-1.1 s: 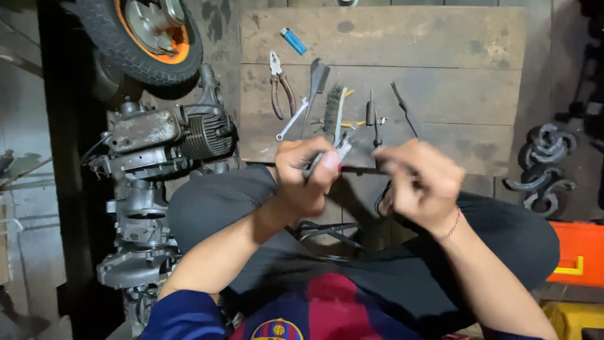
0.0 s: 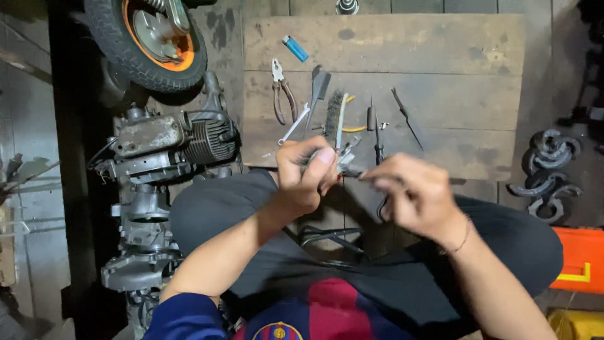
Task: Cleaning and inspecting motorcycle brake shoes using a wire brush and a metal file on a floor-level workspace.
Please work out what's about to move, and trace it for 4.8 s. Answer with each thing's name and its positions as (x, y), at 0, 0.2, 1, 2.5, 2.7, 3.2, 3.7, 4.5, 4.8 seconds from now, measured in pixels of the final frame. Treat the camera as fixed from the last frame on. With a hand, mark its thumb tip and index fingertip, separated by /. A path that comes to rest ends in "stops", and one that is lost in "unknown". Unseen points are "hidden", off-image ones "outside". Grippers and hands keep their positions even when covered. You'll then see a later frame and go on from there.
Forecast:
curved gray metal brake shoe: (334, 161) (334, 161) (331, 161) (328, 169) (327, 167) (338, 174) (328, 171) (322, 164) (328, 161)
small dark-handled wire brush: (373, 177) (371, 177) (374, 178) (382, 169) (382, 172) (396, 158) (384, 169) (422, 137) (409, 155)
left hand: (333, 147)/(326, 182) (335, 148)/(328, 185) (320, 134)/(321, 170) (305, 118)/(306, 156) (294, 115)/(297, 151) (309, 122)/(309, 159) (298, 114)/(301, 151) (279, 106)/(283, 142) (298, 126)/(302, 164)
right hand: (380, 173)/(370, 179) (377, 173)/(365, 179) (373, 174)/(365, 178) (386, 166)/(372, 168) (382, 166)/(369, 169) (404, 152)/(397, 156) (389, 158)/(379, 164) (460, 133)/(436, 131) (422, 150)/(405, 151)

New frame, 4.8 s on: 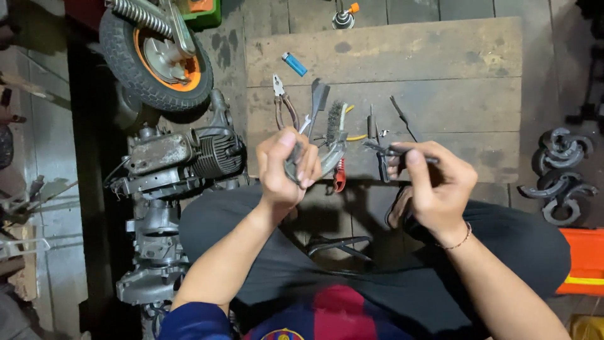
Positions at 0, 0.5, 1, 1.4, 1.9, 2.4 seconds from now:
small dark-handled wire brush: (398, 154) (364, 168) (363, 169) (371, 162) (367, 171) (373, 170)
left hand: (290, 131)/(296, 167) (315, 147)/(318, 178) (320, 148)/(322, 182) (326, 153)/(325, 185) (322, 151)/(322, 184) (327, 152)/(326, 186)
right hand: (409, 148)/(395, 150) (368, 174)/(357, 167) (366, 174)/(350, 167) (369, 165)/(369, 156) (365, 173)/(361, 164) (367, 170)/(367, 163)

